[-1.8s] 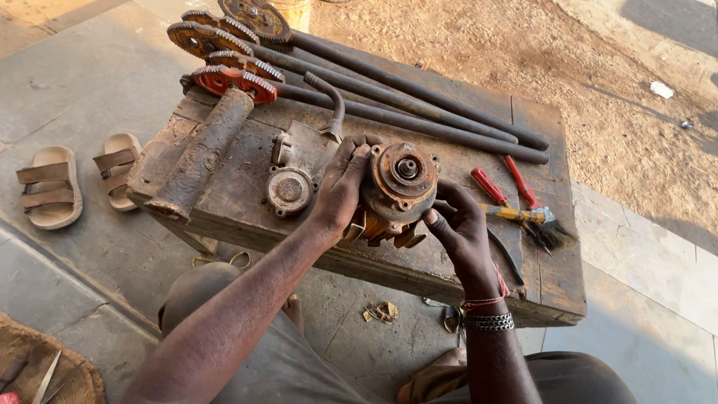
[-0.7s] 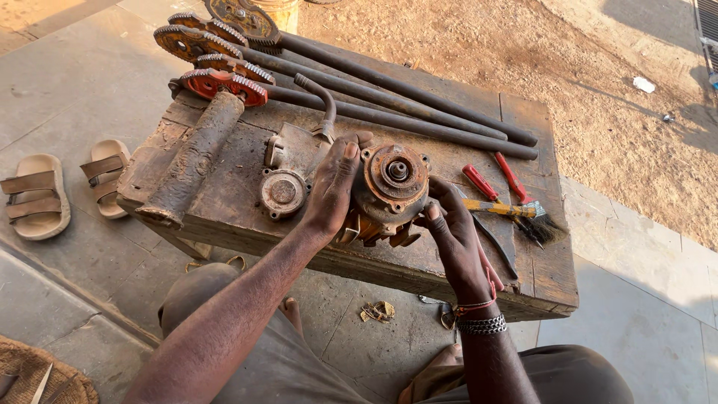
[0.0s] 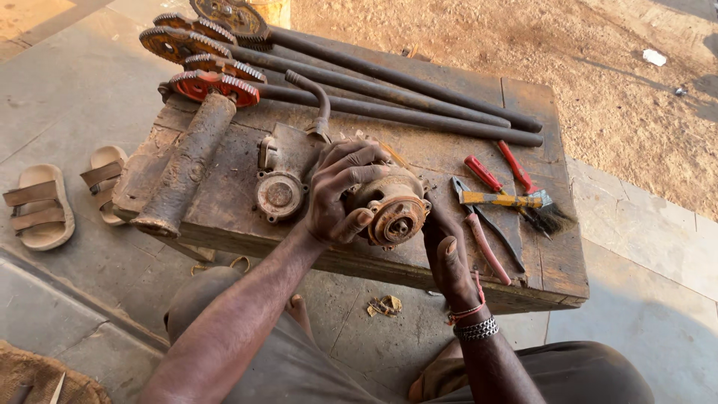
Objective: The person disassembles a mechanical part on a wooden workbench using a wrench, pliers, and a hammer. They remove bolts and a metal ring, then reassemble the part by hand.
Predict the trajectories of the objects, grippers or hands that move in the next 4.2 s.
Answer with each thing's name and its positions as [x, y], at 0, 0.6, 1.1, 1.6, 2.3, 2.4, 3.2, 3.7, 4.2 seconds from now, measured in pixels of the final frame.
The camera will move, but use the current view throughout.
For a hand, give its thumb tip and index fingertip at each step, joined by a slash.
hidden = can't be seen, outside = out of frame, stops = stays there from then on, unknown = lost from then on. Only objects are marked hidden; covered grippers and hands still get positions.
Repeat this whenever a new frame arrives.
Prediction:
rusty finned electric motor: [384, 196] [348, 241] [362, 215] stops
metal pump housing with bent pipe: [288, 157] [288, 157] [288, 157] [296, 154] [289, 147] [312, 171] [432, 254] [404, 243] [414, 247]
left hand: [369, 214]/[384, 172] [357, 269]/[371, 194] [341, 190]/[338, 139] [317, 151]/[271, 115] [283, 124]/[236, 71] [300, 169]/[266, 104] [414, 277]/[419, 223] [392, 269]/[389, 224] [390, 267]/[396, 208]
right hand: [453, 244]/[418, 189] [391, 265]/[404, 221] [422, 230]/[426, 194] [436, 213]/[430, 195] [419, 218]/[427, 184] [409, 246]/[423, 191] [429, 259]/[449, 209] [411, 254]/[427, 199] [418, 243]/[462, 202]

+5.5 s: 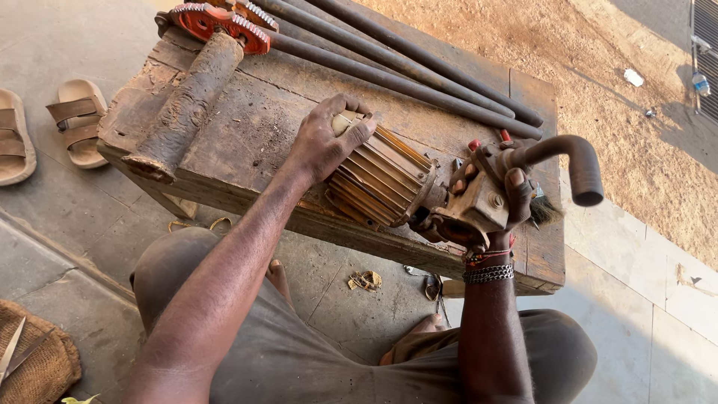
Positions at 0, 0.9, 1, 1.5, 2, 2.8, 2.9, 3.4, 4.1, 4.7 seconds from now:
rusty finned electric motor: [380, 176] [377, 174] [378, 174] [378, 175] [378, 175] [381, 172] [381, 176] [380, 177] [379, 174] [349, 157]
metal pump housing with bent pipe: [480, 196] [513, 197] [507, 196] [483, 201] [478, 199] [477, 180] [476, 181] [473, 186] [477, 184] [443, 153]
left hand: [370, 125]/[361, 116] [357, 140]/[347, 120] [358, 140]/[347, 118] [367, 148]/[350, 112] [369, 152]/[351, 116] [369, 142]/[351, 107] [367, 141]/[354, 108] [368, 157]/[347, 108] [368, 163]/[351, 115] [339, 132]/[310, 85]
right hand: [516, 166]/[498, 138] [574, 182]/[545, 152] [566, 180]/[541, 151] [535, 177]/[510, 146] [529, 177]/[504, 144] [523, 153]/[497, 120] [519, 153]/[491, 119] [515, 160]/[482, 140] [534, 157]/[486, 136] [494, 128]/[449, 112]

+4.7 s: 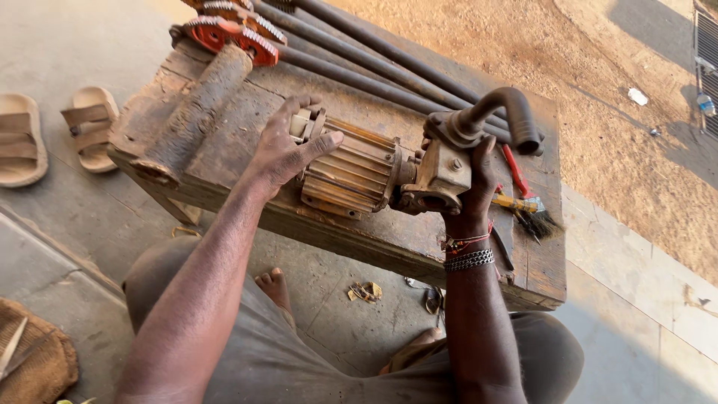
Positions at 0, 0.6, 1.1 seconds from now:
rusty finned electric motor: [351, 167] [330, 159] [330, 159]
left hand: [341, 143]/[316, 97] [457, 167]/[455, 111] [442, 132]/[447, 111]
right hand: [495, 142]/[451, 126] [482, 152]/[458, 138] [416, 194]/[433, 184]

